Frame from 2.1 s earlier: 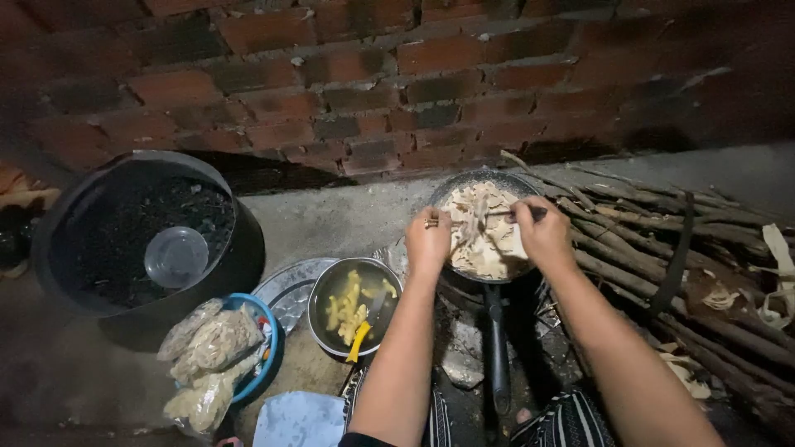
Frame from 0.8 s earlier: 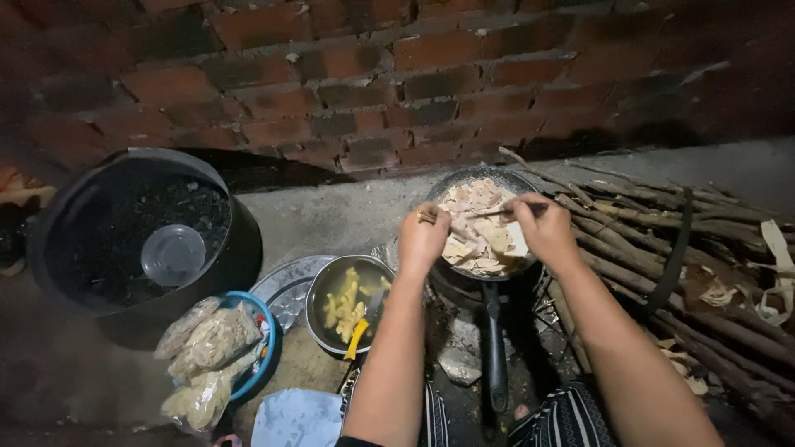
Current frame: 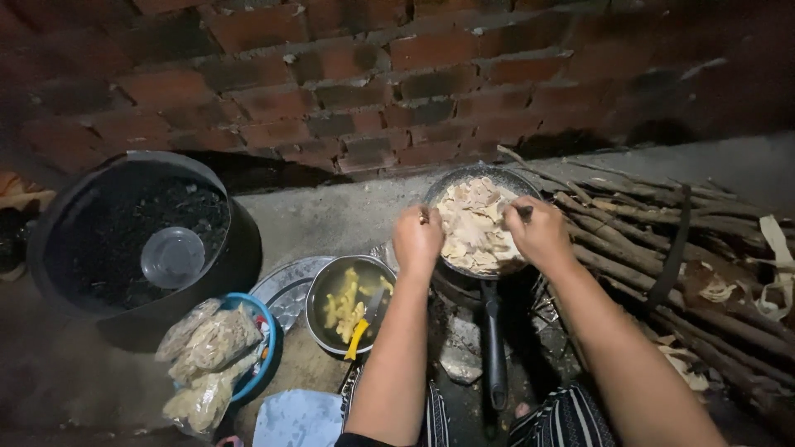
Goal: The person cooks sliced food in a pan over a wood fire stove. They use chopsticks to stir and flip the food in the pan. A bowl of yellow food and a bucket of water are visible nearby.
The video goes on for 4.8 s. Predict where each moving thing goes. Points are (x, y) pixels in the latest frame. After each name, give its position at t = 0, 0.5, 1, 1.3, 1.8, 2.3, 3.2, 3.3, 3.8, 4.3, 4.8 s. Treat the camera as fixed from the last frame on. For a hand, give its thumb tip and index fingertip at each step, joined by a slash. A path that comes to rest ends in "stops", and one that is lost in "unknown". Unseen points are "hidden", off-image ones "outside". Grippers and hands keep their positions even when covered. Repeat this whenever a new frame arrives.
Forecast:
dark chopsticks: (514, 215) (504, 220) (521, 215) (522, 228) (503, 223) (538, 209) (540, 205) (531, 207) (539, 206) (513, 214) (512, 207)
brown wooden chopsticks: (426, 217) (438, 226) (442, 223) (437, 216) (434, 215) (434, 217) (437, 220) (437, 221) (447, 228) (435, 222) (435, 220)
left hand: (437, 217)/(436, 225) (444, 216)/(447, 227) (457, 221)/(454, 224) (452, 216)/(449, 225) (450, 203)/(448, 213) (449, 215)/(441, 221) (447, 219)/(448, 223) (448, 218)/(447, 222) (462, 229)/(462, 230) (445, 219)/(442, 223) (443, 220)/(445, 223)
right hand: (503, 212)/(502, 214) (502, 215)/(501, 216) (521, 209)/(522, 207) (528, 203)/(526, 214) (512, 210)/(501, 220) (529, 202)/(531, 200) (551, 192)/(548, 199) (554, 186)/(543, 197) (544, 191)/(542, 198) (515, 207)/(512, 207) (519, 206)/(514, 205)

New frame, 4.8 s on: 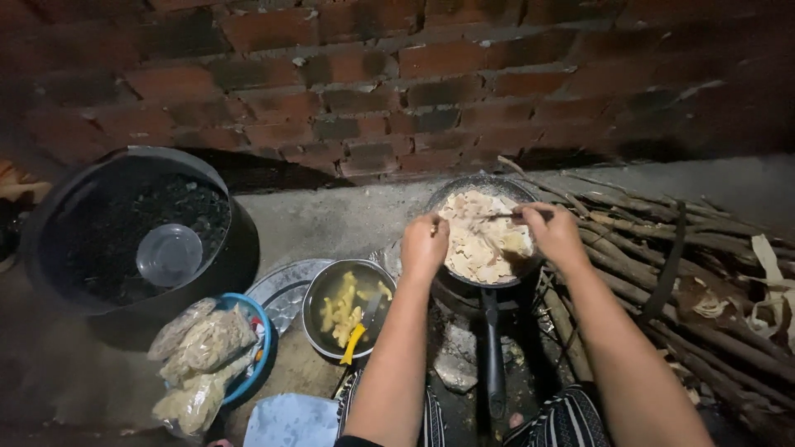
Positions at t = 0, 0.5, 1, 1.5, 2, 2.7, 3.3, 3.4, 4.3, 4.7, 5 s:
dark chopsticks: (514, 216) (516, 215) (503, 221) (513, 222) (554, 214) (515, 217) (564, 214) (555, 210) (538, 222) (514, 217) (532, 214)
brown wooden chopsticks: (437, 226) (441, 231) (438, 228) (443, 227) (446, 229) (438, 226) (422, 219) (423, 219) (458, 228) (439, 226) (452, 232)
left hand: (445, 227)/(447, 229) (449, 228)/(447, 226) (446, 229)/(449, 231) (452, 223)/(457, 226) (460, 230)/(462, 231) (451, 228)/(453, 229) (426, 218)/(427, 220) (424, 215)/(427, 214) (473, 228)/(471, 228) (446, 220)/(448, 221) (468, 230)/(468, 231)
right hand: (521, 216)/(516, 214) (527, 217)/(524, 215) (517, 215)/(512, 215) (524, 211)/(520, 211) (547, 209)/(549, 207) (521, 215)/(523, 215) (587, 204)/(586, 206) (578, 203)/(572, 208) (570, 195)/(572, 220) (526, 211)/(522, 211) (552, 201)/(550, 202)

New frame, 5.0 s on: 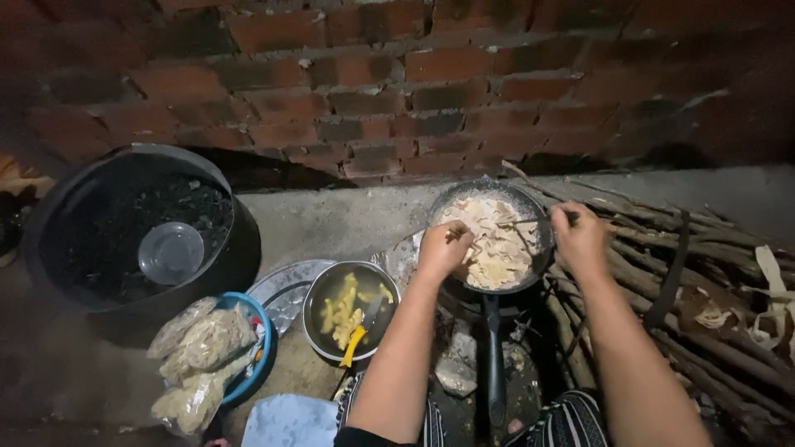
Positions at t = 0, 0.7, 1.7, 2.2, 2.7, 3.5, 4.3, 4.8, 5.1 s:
brown wooden chopsticks: (456, 237) (435, 230) (437, 229) (438, 229) (449, 230) (449, 229) (437, 229) stops
left hand: (472, 236)/(472, 237) (446, 223)/(450, 224) (452, 234)/(452, 238) (452, 232)/(456, 243) (458, 238)/(456, 242) (461, 229)/(461, 232) (446, 224)/(443, 227) (453, 227)/(452, 227) (459, 231)/(460, 227)
right hand: (557, 209)/(555, 210) (543, 208)/(541, 209) (524, 216)/(532, 228) (538, 214)/(537, 219) (514, 222)/(516, 225) (533, 211)/(530, 213) (508, 224)/(505, 221) (527, 215)/(527, 214) (528, 215)/(526, 213)

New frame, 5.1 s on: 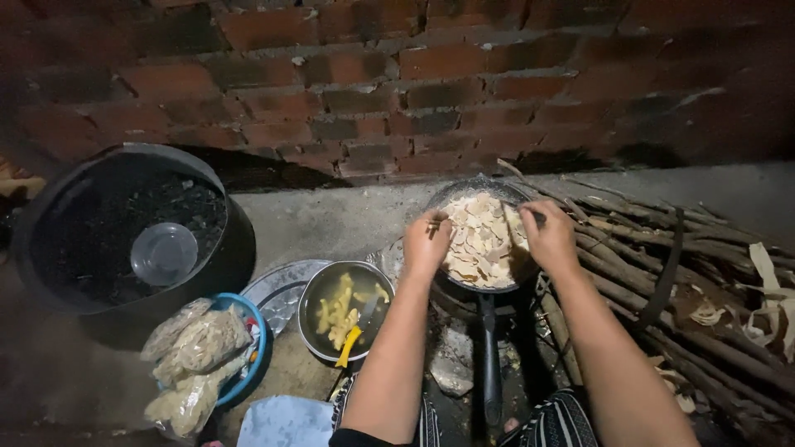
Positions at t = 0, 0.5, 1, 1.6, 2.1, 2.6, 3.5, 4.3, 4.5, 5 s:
dark chopsticks: (527, 211) (514, 218) (541, 222) (506, 228) (517, 229) (519, 225) (519, 226) (508, 234) (537, 223) (510, 229)
brown wooden chopsticks: (435, 227) (429, 224) (428, 223) (446, 232) (435, 225) (447, 231) (448, 229) (450, 236) (435, 225) (446, 232)
left hand: (454, 229)/(455, 225) (443, 226)/(443, 223) (437, 227)/(440, 228) (450, 229)/(457, 231) (445, 233)/(448, 234) (453, 231)/(460, 230) (450, 227)/(457, 227) (455, 234)/(458, 237) (445, 228)/(449, 231) (455, 232)/(459, 236)
right hand: (523, 212)/(520, 210) (504, 219)/(502, 217) (536, 211)/(537, 213) (514, 224)/(510, 225) (522, 217)/(522, 217) (529, 218)/(527, 217) (534, 211)/(528, 215) (521, 222)/(515, 228) (553, 208)/(550, 211) (507, 223)/(504, 226)

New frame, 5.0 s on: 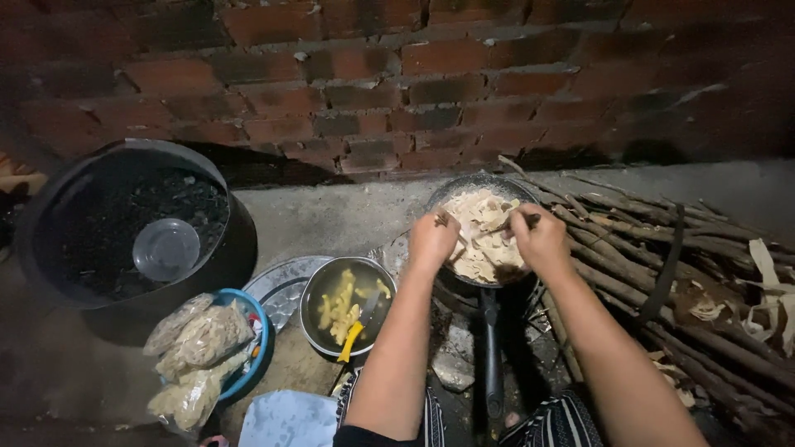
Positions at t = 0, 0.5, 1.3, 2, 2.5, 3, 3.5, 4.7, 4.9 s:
dark chopsticks: (511, 225) (522, 216) (584, 149) (537, 209) (533, 253) (529, 239) (525, 240) (525, 236) (554, 231)
brown wooden chopsticks: (447, 227) (442, 222) (466, 208) (437, 268) (432, 263) (444, 250) (455, 238) (440, 240) (442, 241)
pale sliced food: (483, 235) (485, 236) (499, 224) (493, 247) (487, 250) (481, 251) (497, 242) (488, 241) (490, 241)
left hand: (457, 228)/(460, 232) (452, 226)/(453, 230) (477, 212)/(479, 211) (454, 260)/(458, 263) (448, 263)/(450, 260) (451, 241)/(455, 241) (465, 238)/(467, 240) (446, 235)/(445, 238) (455, 239)/(456, 242)
right hand: (508, 218)/(505, 222) (534, 205)/(533, 211) (547, 243)/(537, 215) (556, 215)/(548, 210) (549, 239)/(542, 237) (550, 235)/(545, 233) (533, 231)/(528, 237) (533, 229)/(528, 228) (551, 222)/(545, 221)

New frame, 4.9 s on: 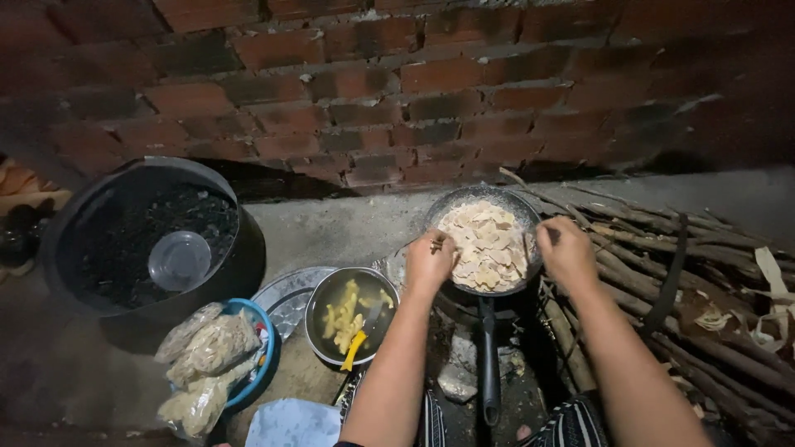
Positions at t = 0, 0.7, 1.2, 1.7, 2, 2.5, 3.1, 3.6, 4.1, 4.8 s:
dark chopsticks: (545, 236) (518, 238) (506, 240) (508, 227) (524, 239) (502, 243) (547, 233) (491, 239) (529, 230) (497, 264)
right hand: (541, 227)/(537, 226) (525, 235)/(522, 234) (516, 231)/(512, 234) (515, 230)/(511, 227) (512, 238)/(521, 241) (512, 233)/(507, 239) (537, 226)/(538, 227) (498, 243)/(489, 242) (535, 228)/(532, 227) (510, 249)/(504, 254)

